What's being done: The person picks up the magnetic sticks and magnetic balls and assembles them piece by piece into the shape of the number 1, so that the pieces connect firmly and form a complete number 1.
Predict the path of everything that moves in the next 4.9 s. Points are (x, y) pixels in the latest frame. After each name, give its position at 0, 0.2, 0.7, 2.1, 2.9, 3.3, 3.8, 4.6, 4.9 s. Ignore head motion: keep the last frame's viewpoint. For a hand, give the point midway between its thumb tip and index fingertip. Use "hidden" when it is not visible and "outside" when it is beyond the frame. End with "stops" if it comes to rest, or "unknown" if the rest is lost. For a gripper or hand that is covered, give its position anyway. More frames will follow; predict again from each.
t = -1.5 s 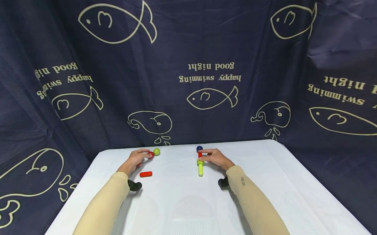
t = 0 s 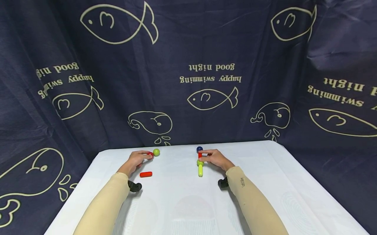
red magnetic ball: (151, 155) (150, 155) (147, 155) (169, 160) (181, 172) (185, 178) (186, 182) stops
left hand: (149, 155) (149, 155) (147, 155) (170, 161) (182, 173) (187, 179) (187, 183) stops

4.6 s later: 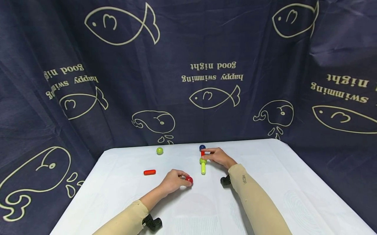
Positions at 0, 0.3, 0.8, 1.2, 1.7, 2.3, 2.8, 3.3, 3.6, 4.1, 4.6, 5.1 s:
red magnetic ball: (189, 181) (189, 180) (194, 180) (197, 178) (201, 176) (202, 176) stops
left hand: (191, 183) (191, 183) (196, 183) (200, 181) (203, 180) (204, 179) stops

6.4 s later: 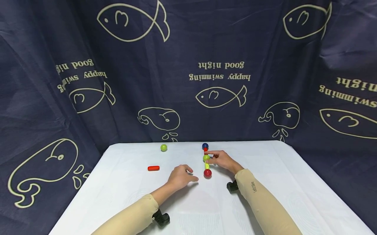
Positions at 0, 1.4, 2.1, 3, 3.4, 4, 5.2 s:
left hand: (195, 178) (176, 176) (164, 171) (153, 168) (152, 169) stops

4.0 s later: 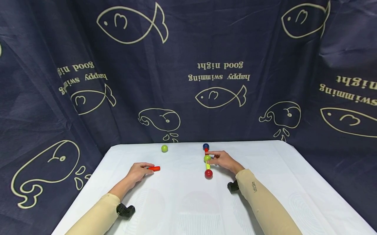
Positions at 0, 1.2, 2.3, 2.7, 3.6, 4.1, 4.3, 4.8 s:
red magnetic stick: (154, 168) (156, 169) (168, 172) (174, 176) (180, 179) (187, 179) (190, 181) (197, 182)
left hand: (153, 170) (154, 172) (167, 175) (173, 179) (178, 184) (186, 184) (189, 185) (197, 186)

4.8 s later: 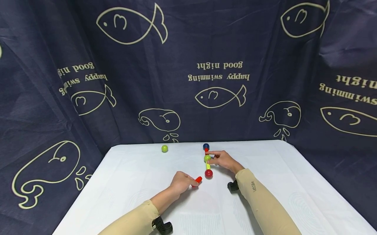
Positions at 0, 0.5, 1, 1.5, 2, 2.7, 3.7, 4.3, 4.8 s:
red magnetic stick: (197, 181) (204, 182) (205, 182) (206, 182) stops
left hand: (197, 186) (203, 187) (204, 187) (205, 187) (206, 190) (209, 189) stops

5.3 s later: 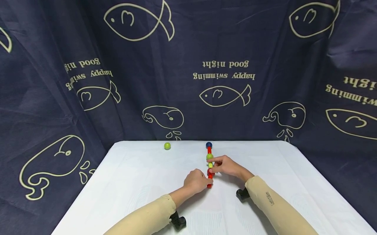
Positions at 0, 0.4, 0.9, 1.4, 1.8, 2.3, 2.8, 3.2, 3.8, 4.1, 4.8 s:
left hand: (209, 185) (210, 185) (211, 184) (211, 184) (211, 184) (210, 183) (206, 177) (198, 168) (181, 158) (175, 154) (169, 149)

